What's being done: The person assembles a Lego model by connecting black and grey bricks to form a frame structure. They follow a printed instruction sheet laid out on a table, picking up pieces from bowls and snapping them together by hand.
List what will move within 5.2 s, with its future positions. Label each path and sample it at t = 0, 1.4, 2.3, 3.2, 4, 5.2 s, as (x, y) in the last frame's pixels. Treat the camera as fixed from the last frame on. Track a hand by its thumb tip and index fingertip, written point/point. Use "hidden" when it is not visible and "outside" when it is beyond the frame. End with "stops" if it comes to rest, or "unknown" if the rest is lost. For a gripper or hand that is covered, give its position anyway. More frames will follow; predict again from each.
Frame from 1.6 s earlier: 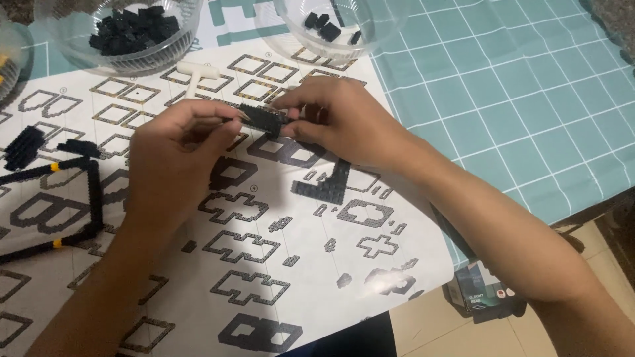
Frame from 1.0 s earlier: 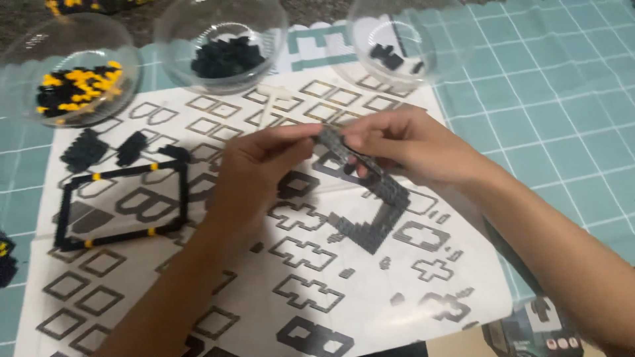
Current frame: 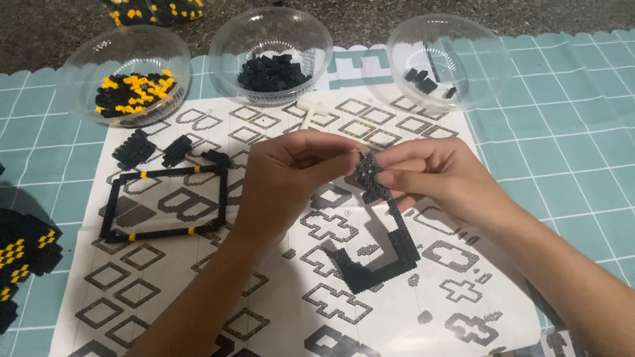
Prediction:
black C-shaped brick assembly: (392, 220) (388, 229) (394, 207) stops
small white plastic hammer: (309, 117) (309, 117) (305, 129) (334, 145) (322, 110) (326, 156)
left hand: (353, 158)/(355, 143) (359, 166)/(360, 143) (292, 169)/(284, 153) (295, 186)/(308, 147) (286, 187)/(301, 145) (282, 203)/(298, 154)
right hand: (384, 180)/(370, 163) (379, 187)/(365, 170) (371, 167)/(373, 138) (363, 166)/(362, 126) stops

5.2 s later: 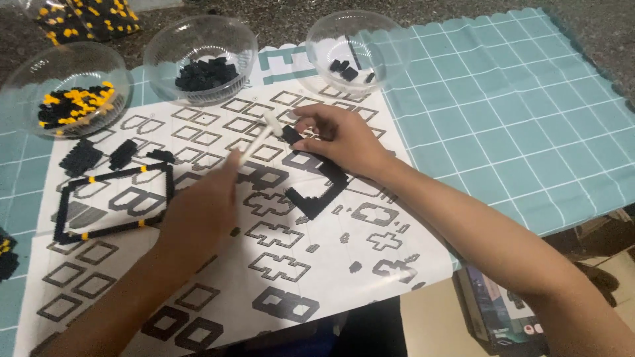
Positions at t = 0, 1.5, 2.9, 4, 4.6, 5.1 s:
black C-shaped brick assembly: (327, 177) (299, 87) (299, 114) (304, 173) (302, 136) (304, 158)
small white plastic hammer: (259, 141) (244, 120) stops
small black brick: hidden hidden hidden hidden (269, 90) (237, 110)
left hand: (222, 185)/(232, 141) (294, 153)/(293, 133) (289, 140)/(292, 131) (367, 61)/(370, 72) (267, 92)/(280, 87) (238, 113)/(246, 107)
right hand: (293, 147)/(293, 113) (348, 68)/(330, 80) (336, 91)/(329, 101) (319, 121)/(328, 131) (313, 137)/(326, 113) (286, 169)/(276, 143)

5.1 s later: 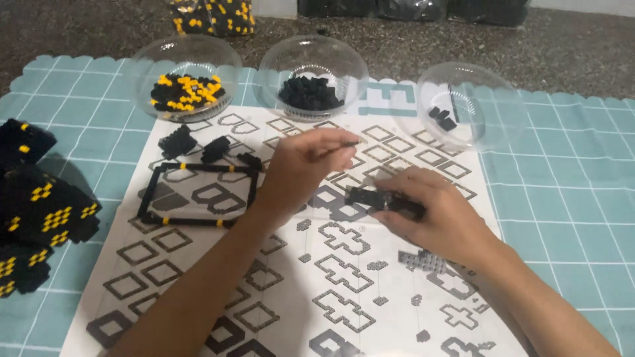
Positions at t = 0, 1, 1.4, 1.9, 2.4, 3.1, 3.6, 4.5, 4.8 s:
black C-shaped brick assembly: (399, 208) (458, 237) (459, 230) (467, 239) (472, 247) stops
small black brick: (348, 145) (384, 185) (383, 184) (390, 192) (399, 201) stops
left hand: (350, 149)/(357, 144) (384, 197)/(388, 177) (381, 195)/(385, 177) (388, 203)/(390, 181) (395, 216)/(398, 192) (395, 209)/(396, 193) stops
right hand: (377, 215)/(372, 184) (415, 207)/(404, 199) (418, 199)/(406, 191) (422, 207)/(407, 201) (417, 214)/(400, 215) stops

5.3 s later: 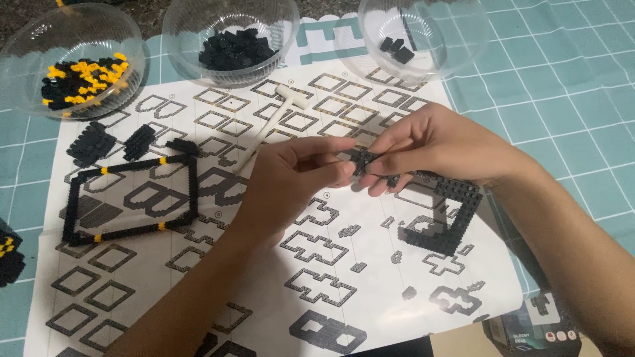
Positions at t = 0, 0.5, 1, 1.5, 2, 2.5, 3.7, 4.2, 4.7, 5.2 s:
black C-shaped brick assembly: (442, 190) (442, 191) (443, 191) (446, 190) (396, 161) (370, 141) (374, 135) (392, 134) (402, 133) (350, 121)
small white plastic hammer: (276, 117) (276, 117) (276, 117) (276, 117) (276, 117) (279, 109) (306, 128) (319, 111) (320, 85) (303, 89)
left hand: (350, 168)/(352, 143) (348, 168)/(354, 144) (351, 169)/(355, 145) (355, 170)/(361, 144) (318, 136)/(307, 111) (255, 136)/(254, 128) (273, 176)/(277, 146) (286, 156)/(293, 127) (281, 128)/(294, 107) (272, 129)/(284, 112)
right hand: (374, 169)/(360, 177) (374, 169)/(360, 178) (375, 172)/(355, 173) (376, 173)/(355, 174) (363, 150)/(359, 129) (344, 142)/(338, 114) (346, 140)/(340, 112) (383, 158)/(362, 100) (440, 193)/(417, 104) (394, 153)/(369, 97)

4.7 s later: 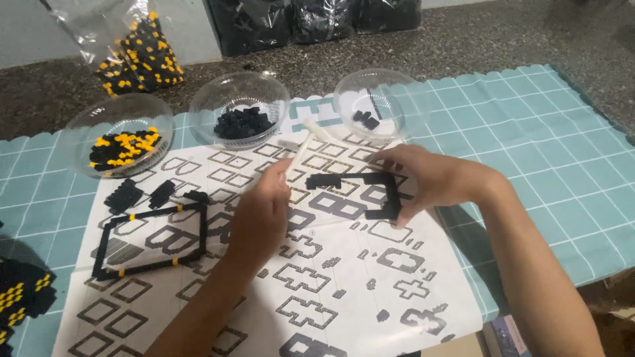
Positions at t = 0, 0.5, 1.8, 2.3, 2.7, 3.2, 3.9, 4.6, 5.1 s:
black C-shaped brick assembly: (369, 181) (326, 173) (326, 174) (324, 167) (320, 158) (315, 147) stops
small white plastic hammer: (303, 149) (293, 152) (277, 170) stops
left hand: (275, 180)/(286, 164) (268, 181)/(278, 168) (281, 190)/(274, 177) (303, 217)/(294, 182) (296, 209)/(299, 191) (304, 208)/(307, 189) (310, 217)/(312, 195) stops
right hand: (400, 226)/(380, 160) (363, 196)/(341, 156) (341, 205)/(340, 157) (345, 195)/(340, 149) (355, 168)/(350, 130) (359, 156)/(351, 158) (365, 153)/(365, 155) stops

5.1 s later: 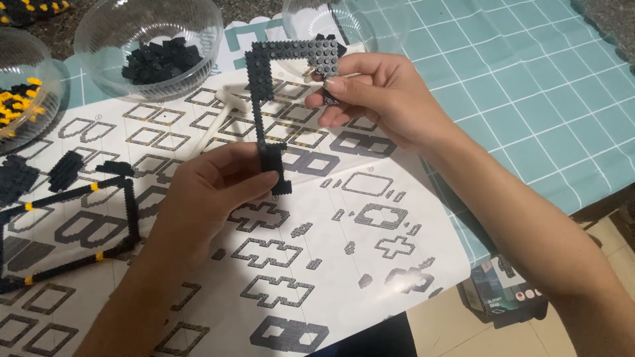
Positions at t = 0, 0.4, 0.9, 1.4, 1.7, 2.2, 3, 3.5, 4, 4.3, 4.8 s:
black C-shaped brick assembly: (266, 82) (265, 82) (267, 85) (266, 85) (263, 110) (266, 125) (268, 132) (270, 140) stops
small black brick: hidden hidden hidden hidden hidden hidden hidden outside (366, 16) (366, 25) outside
left hand: (274, 182)/(272, 155) (273, 181)/(273, 155) (267, 173)/(274, 152) (262, 165)/(267, 148) (238, 144)/(245, 144) (238, 146)/(243, 141) (323, 29)/(350, 5) (342, 8)/outside (377, 31)/outside (374, 27)/outside (297, 11)/outside
right hand: (330, 87)/(330, 92) (330, 87)/(330, 92) (327, 90)/(321, 91) (327, 89)/(319, 92) (317, 102)/(308, 103) (310, 121)/(311, 116) (317, 106)/(316, 103) (332, 69)/(322, 77) (362, 19)/(356, 20) (358, 30)/(354, 32) (382, 17)/outside

